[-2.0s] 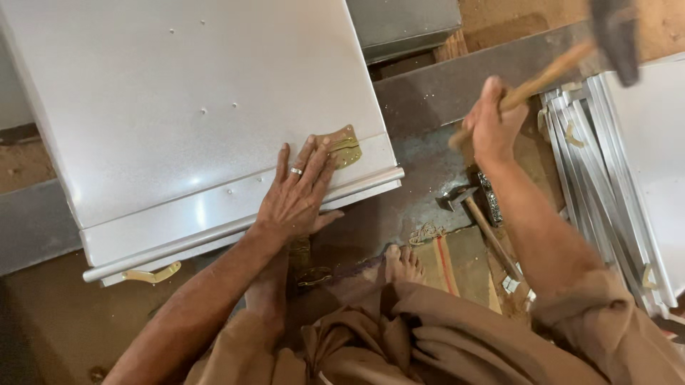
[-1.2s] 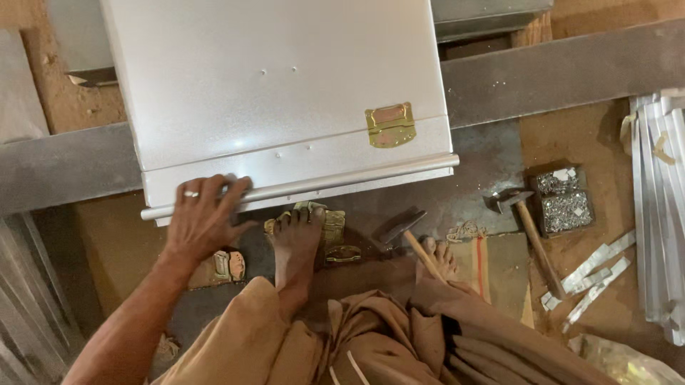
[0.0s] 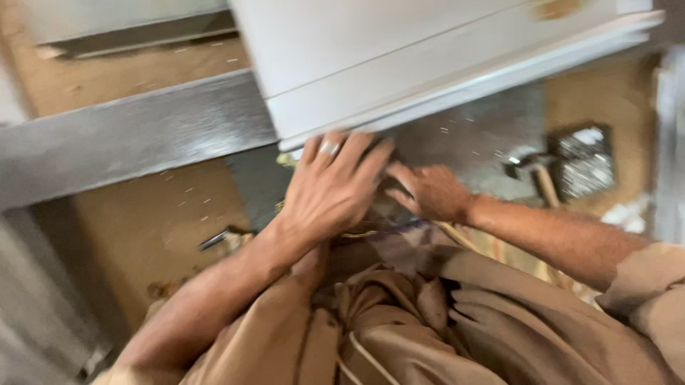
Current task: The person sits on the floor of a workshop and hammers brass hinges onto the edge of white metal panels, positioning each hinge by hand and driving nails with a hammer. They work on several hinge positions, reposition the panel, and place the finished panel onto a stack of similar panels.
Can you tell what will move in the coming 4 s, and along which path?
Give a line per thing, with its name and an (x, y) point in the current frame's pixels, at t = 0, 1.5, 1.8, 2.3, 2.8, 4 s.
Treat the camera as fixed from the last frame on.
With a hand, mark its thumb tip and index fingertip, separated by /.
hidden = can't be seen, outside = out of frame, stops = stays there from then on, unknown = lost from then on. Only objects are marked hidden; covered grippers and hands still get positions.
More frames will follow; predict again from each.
white metal panel: (407, 48) (442, 52) stops
yellow brass hinge: hidden (239, 219) (190, 126) (290, 30) (320, 78) (331, 80)
left hand: (362, 181)/(372, 149) (218, 214)/(220, 201) (179, 127)/(164, 97) (311, 55)/(278, 26) (311, 109)/(308, 62) (270, 46)/(245, 20)
right hand: (392, 190)/(392, 165) (578, 177)/(573, 179) (535, 165)/(532, 161) (530, 169)/(527, 167) (527, 174)/(522, 170) (518, 175)/(511, 172)

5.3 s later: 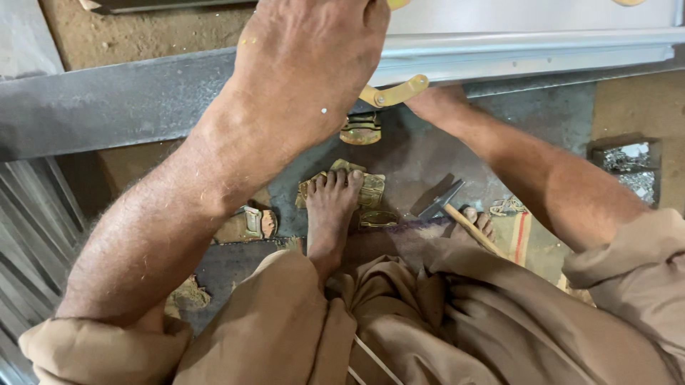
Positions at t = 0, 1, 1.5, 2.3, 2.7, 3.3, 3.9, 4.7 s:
white metal panel: (514, 27) (452, 53) (440, 47) stops
wooden-handled hammer: (463, 222) (483, 215) (442, 90) (427, 82) (415, 89) (566, 63) (420, 100) (458, 203)
yellow brass hinge: (396, 3) (350, 55) (357, 54) (357, 53) (357, 51) (355, 50) (355, 48) (349, 52)
left hand: (338, 56)/(354, 16) (339, 106)/(349, 74) (350, 82)/(350, 72) (349, 79)/(353, 72) (349, 78)/(354, 70) (347, 77)/(352, 74) (348, 76)/(354, 73) (308, 59)/(301, 32)
right hand: (378, 67)/(380, 49) (501, 236)/(514, 229) (461, 135)/(483, 137) (456, 125)/(480, 129) (454, 126)/(477, 130) (459, 121)/(473, 130) (450, 124)/(465, 136) (490, 223)/(507, 235)

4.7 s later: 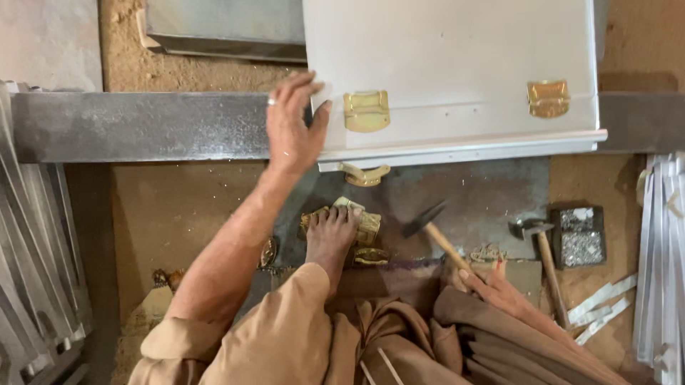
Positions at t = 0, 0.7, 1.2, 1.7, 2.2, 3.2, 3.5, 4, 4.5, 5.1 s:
white metal panel: (449, 73) (446, 122) (449, 119) (453, 116) (457, 134) (455, 118) stops
wooden-handled hammer: (447, 246) (443, 268) (443, 268) (443, 268) (447, 272) (426, 145) (431, 138) (451, 125) (478, 105) (455, 218)
yellow brass hinge: (366, 111) (373, 106) (379, 109) (384, 111) (388, 113) (390, 112) stops
left hand: (332, 112)/(329, 91) (330, 159)/(356, 129) unknown
right hand: (471, 269)/(487, 282) (432, 241)/(432, 242) (401, 167)/(396, 164) (388, 132)/(394, 124) (463, 293)/(474, 279) (428, 172)/(443, 176) (437, 170)/(448, 173) (468, 164)/(453, 186) (491, 160)/(486, 177) (458, 238)/(468, 248)

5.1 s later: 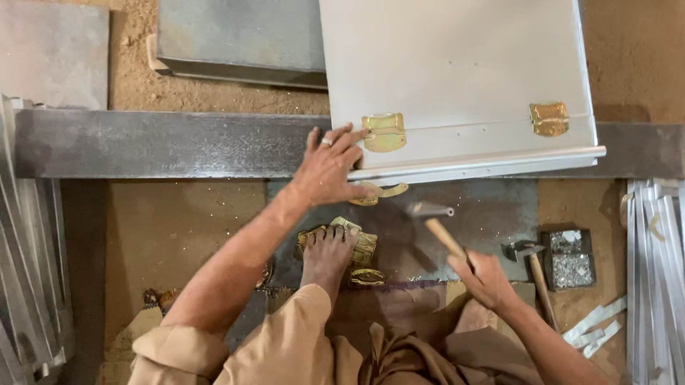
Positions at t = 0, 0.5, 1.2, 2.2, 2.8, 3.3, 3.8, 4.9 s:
white metal panel: (455, 80) (462, 105) (467, 139) (446, 140) (437, 152) stops
wooden-handled hammer: (446, 240) (442, 283) (442, 283) (442, 283) (434, 280) (429, 166) (415, 158) (421, 158)
yellow brass hinge: (384, 133) (387, 137) (386, 119) (377, 131) (361, 158) (363, 160) stops
left hand: (367, 192)/(352, 164) (380, 131)/(380, 125) (362, 169)/(396, 139) (361, 172)/(385, 154) (349, 199)/(368, 181) (338, 205)/(367, 173) (334, 196)/(368, 171) (338, 188)/(367, 164)
right hand: (450, 260)/(460, 269) (448, 257)/(439, 247) (416, 240)/(406, 235) (415, 199)/(419, 182) (450, 294)/(460, 290) (436, 198)/(445, 196) (431, 190)/(440, 189) (435, 186)/(445, 187)

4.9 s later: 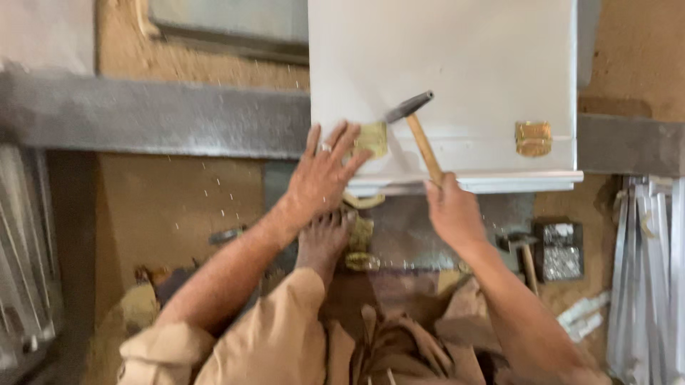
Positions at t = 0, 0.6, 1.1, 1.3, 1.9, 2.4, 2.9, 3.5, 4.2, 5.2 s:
white metal panel: (443, 86) (443, 86) (451, 100) (502, 106) (523, 107) (521, 112) (458, 116) (446, 135) (445, 116) (445, 116)
wooden-handled hammer: (423, 144) (460, 169) (444, 280) (444, 280) (444, 280) (444, 280) (444, 280) (439, 271) (434, 147) (578, 196)
yellow brass hinge: (368, 140) (369, 139) (388, 122) (451, 93) hidden hidden (401, 132) (385, 145) stops
left hand: (337, 171)/(368, 147) (340, 173)/(367, 151) (364, 172)/(379, 156) (422, 129)/(436, 108) (441, 104)/(447, 96) (439, 97)/(453, 95) (382, 177)/(393, 161) (371, 186)/(372, 178) stops
right hand: (436, 174)/(445, 175) (452, 211)/(462, 216) (460, 256)/(453, 251) (416, 221)/(410, 215) (405, 164)/(405, 147) (387, 134)/(385, 122) (425, 213)/(424, 210) (455, 282)/(467, 284) (433, 184)/(439, 184) (506, 195)/(488, 189)

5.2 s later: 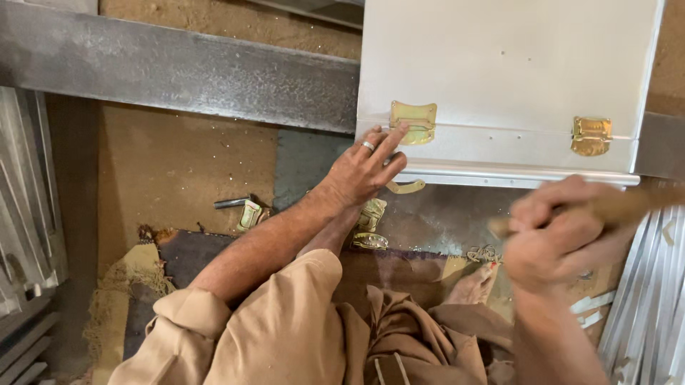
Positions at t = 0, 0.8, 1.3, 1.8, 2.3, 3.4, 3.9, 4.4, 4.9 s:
white metal panel: (508, 86) (508, 86) (508, 86) (508, 86) (508, 86) (538, 40) (564, 113) (313, 51) hidden
wooden-handled hammer: (632, 203) (448, 129) (508, 126) (520, 140) (435, 141) (440, 268) (440, 268) hidden hidden
yellow brass hinge: (412, 123) (415, 121) (427, 98) (389, 124) (383, 128) (386, 124) (292, 81) outside outside
left hand: (388, 164)/(392, 156) (390, 165)/(398, 151) (399, 140)/(430, 120) (360, 159)/(375, 145) (356, 170)/(364, 159) (387, 120)/(379, 106) (361, 177)/(382, 163) (246, 107)/(259, 71) outside
right hand: (545, 193)/(522, 184) (448, 173)/(457, 172) (491, 168)/(488, 185) (503, 194)/(490, 206) (445, 187)/(455, 192) (495, 191)/(474, 202) (440, 201)/(436, 230) (362, 205)/(355, 207) (406, 180)/(398, 178)

